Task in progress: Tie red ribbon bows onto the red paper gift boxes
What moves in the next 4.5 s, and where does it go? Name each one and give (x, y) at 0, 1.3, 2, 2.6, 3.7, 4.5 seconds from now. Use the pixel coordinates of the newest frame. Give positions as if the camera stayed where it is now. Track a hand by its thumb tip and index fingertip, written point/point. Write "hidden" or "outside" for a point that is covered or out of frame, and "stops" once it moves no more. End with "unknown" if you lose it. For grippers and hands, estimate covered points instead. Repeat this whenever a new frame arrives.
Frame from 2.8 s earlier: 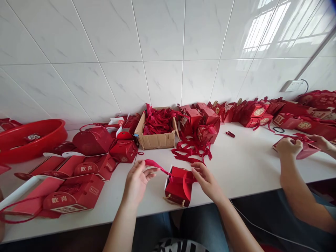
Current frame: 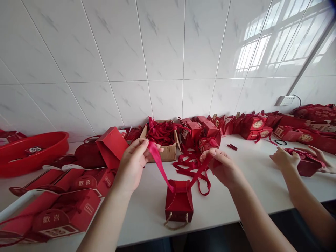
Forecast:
red satin ribbon: (177, 188) (180, 186) (181, 184) (181, 161) stops
left hand: (150, 141)/(151, 146) (167, 137)/(166, 138) (172, 136)/(172, 138) (190, 145)/(183, 127) (185, 137)/(181, 141) (187, 158)/(186, 148)
right hand: (210, 151)/(208, 160) (207, 158)/(200, 147) (198, 154)/(194, 142) (183, 152)/(184, 151) (185, 149)/(187, 153) (189, 151)/(185, 153)

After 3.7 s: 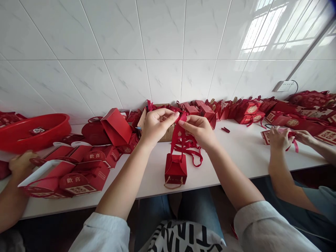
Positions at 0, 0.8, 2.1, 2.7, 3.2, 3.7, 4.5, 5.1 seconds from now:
red satin ribbon: (177, 130) (177, 133) (177, 140) (174, 165) (174, 165) (175, 164) (177, 160) (177, 157)
left hand: (180, 113)/(177, 118) (181, 132)/(181, 125) (156, 136)/(160, 134) (135, 172)/(137, 171) (134, 172)/(135, 171) (163, 161)/(159, 156) (172, 161)/(171, 158) (178, 155)/(176, 154)
right hand: (180, 123)/(182, 128) (183, 125)/(180, 128) (198, 141)/(196, 143) (215, 170)/(216, 177) (219, 167)/(220, 173) (188, 162)/(188, 159) (185, 159)/(181, 162) (179, 159)/(180, 154)

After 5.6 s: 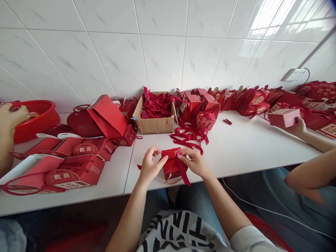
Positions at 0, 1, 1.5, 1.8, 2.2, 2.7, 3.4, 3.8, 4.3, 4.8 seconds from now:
red satin ribbon: (177, 155) (177, 158) (174, 157) (176, 151) (180, 146) (176, 160) (177, 150) (176, 154) stops
left hand: (166, 156)/(161, 154) (166, 155)/(163, 162) (167, 154)/(163, 163) (178, 141)/(178, 145) (174, 143)/(175, 141) (172, 156)/(173, 154) (182, 139)/(178, 139) (172, 155)/(172, 153) stops
right hand: (178, 155)/(175, 157) (178, 154)/(176, 160) (175, 156)/(171, 157) (176, 160)/(178, 165) (174, 156)/(177, 164) (177, 157)/(171, 160) (176, 157)/(175, 163) (175, 156)/(173, 161) (176, 154)/(180, 152) (174, 159)/(171, 155)

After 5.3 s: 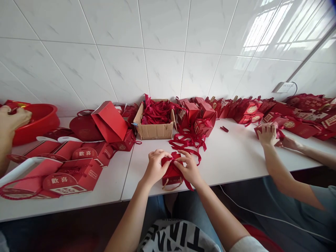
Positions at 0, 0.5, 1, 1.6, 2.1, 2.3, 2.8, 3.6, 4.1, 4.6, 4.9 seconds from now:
red satin ribbon: (173, 157) (172, 158) (173, 159) (176, 165) (173, 167) (174, 166) (171, 164) (169, 173) stops
left hand: (169, 160)/(171, 159) (170, 166)/(171, 165) (171, 164)/(171, 165) (170, 163)/(170, 166) (168, 163)/(168, 166) (168, 164)/(168, 167) (166, 164)/(165, 167) (164, 167)/(168, 167) (166, 166)/(168, 168) (166, 166)/(168, 166) (165, 165)/(170, 166)
right hand: (174, 161)/(173, 163) (173, 158)/(172, 165) (176, 159)/(172, 164) (181, 165)/(180, 167) (179, 159)/(176, 154) (183, 169)/(184, 168) (174, 162)/(170, 159) (179, 167)/(168, 174) stops

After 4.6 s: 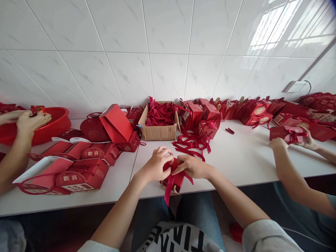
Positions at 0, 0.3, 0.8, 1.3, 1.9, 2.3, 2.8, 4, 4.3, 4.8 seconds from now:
red satin ribbon: (172, 174) (172, 174) (171, 174) (172, 174) (172, 171) (173, 171) (176, 167) stops
left hand: (169, 168)/(171, 167) (169, 167)/(173, 168) (169, 167)/(170, 167) (168, 166)/(171, 168) (172, 165)/(171, 169) (176, 164)/(171, 168) (177, 165)/(169, 169) (178, 163)/(166, 170) (179, 166)/(167, 169) (175, 162)/(172, 170)
right hand: (181, 168)/(171, 175) (181, 168)/(171, 175) (183, 168)/(171, 176) (182, 168)/(172, 176) (183, 167)/(172, 175) (184, 168)/(173, 175) (182, 164)/(182, 164) (184, 161)/(187, 159) (186, 158)/(191, 158) (188, 155)/(187, 154)

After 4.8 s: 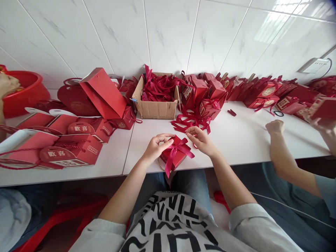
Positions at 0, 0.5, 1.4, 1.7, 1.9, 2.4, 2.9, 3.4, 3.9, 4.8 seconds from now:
small red gift box with rope handle: (173, 155) (172, 154) (174, 155) (174, 155) (174, 155) (174, 155) (174, 155) (178, 155) (196, 156) (237, 122)
red satin ribbon: (176, 148) (171, 149) (175, 148) (177, 148) (178, 146) (179, 147) (177, 150) (180, 150) (199, 152) (242, 115)
left hand: (173, 141)/(169, 149) (163, 144)/(164, 147) (168, 138)/(169, 148) (174, 141)/(164, 148) (176, 143)/(164, 147) (178, 146)/(163, 148) (175, 140)/(169, 146) (162, 158)/(161, 149) (168, 166)/(172, 154) (151, 154)/(149, 147)
right hand: (187, 135)/(186, 134) (172, 147)/(173, 148) (188, 133)/(183, 134) (184, 138)/(186, 144) (182, 139)/(186, 142) (184, 136)/(187, 140) (195, 134)/(188, 134) (171, 178)/(192, 158) (189, 170)/(214, 153) (218, 150)/(229, 147)

